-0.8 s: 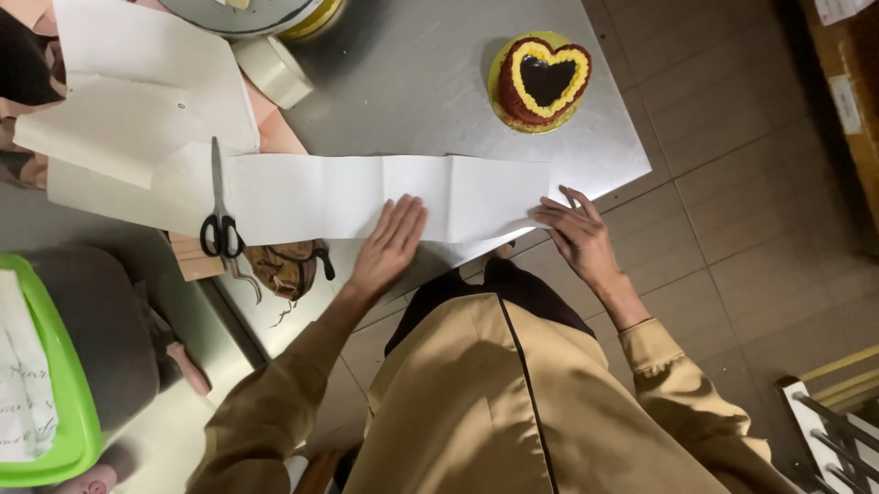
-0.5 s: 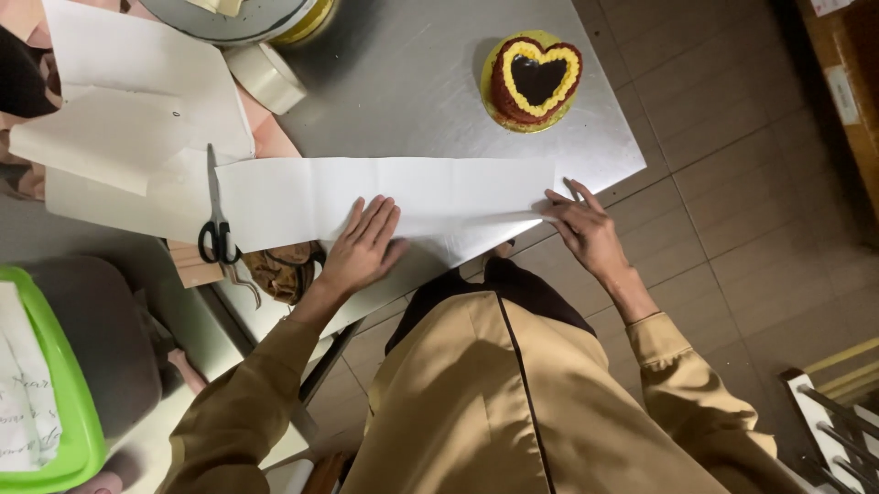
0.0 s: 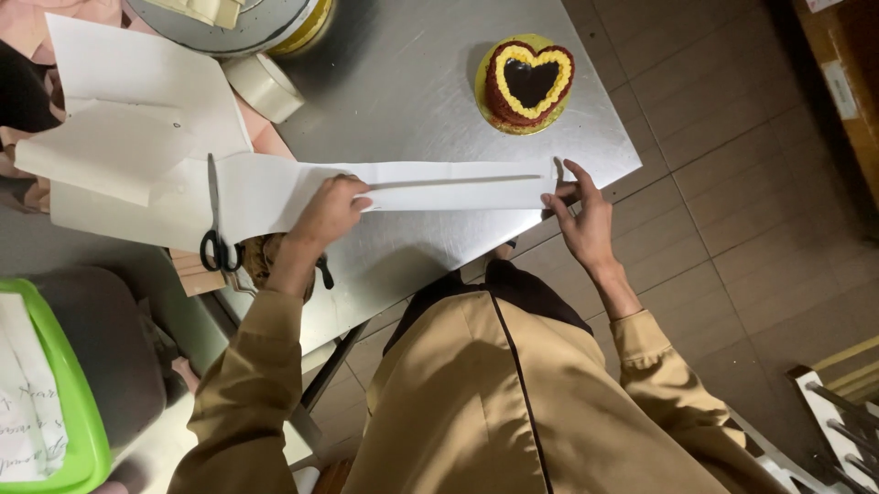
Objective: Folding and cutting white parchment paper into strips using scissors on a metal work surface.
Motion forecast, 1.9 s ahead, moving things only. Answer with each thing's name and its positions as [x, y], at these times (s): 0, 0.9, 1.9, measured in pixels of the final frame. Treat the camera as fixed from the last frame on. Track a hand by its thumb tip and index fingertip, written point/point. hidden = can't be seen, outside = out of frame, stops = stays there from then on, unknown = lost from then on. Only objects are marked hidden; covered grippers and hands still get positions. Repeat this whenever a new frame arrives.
long white parchment paper strip: [391, 188] [396, 192] [411, 186]
left hand: [370, 202]/[371, 196] [331, 218]/[335, 210] [320, 202]/[307, 190]
right hand: [542, 197]/[563, 164] [563, 198]/[583, 175] [559, 156]/[576, 142]

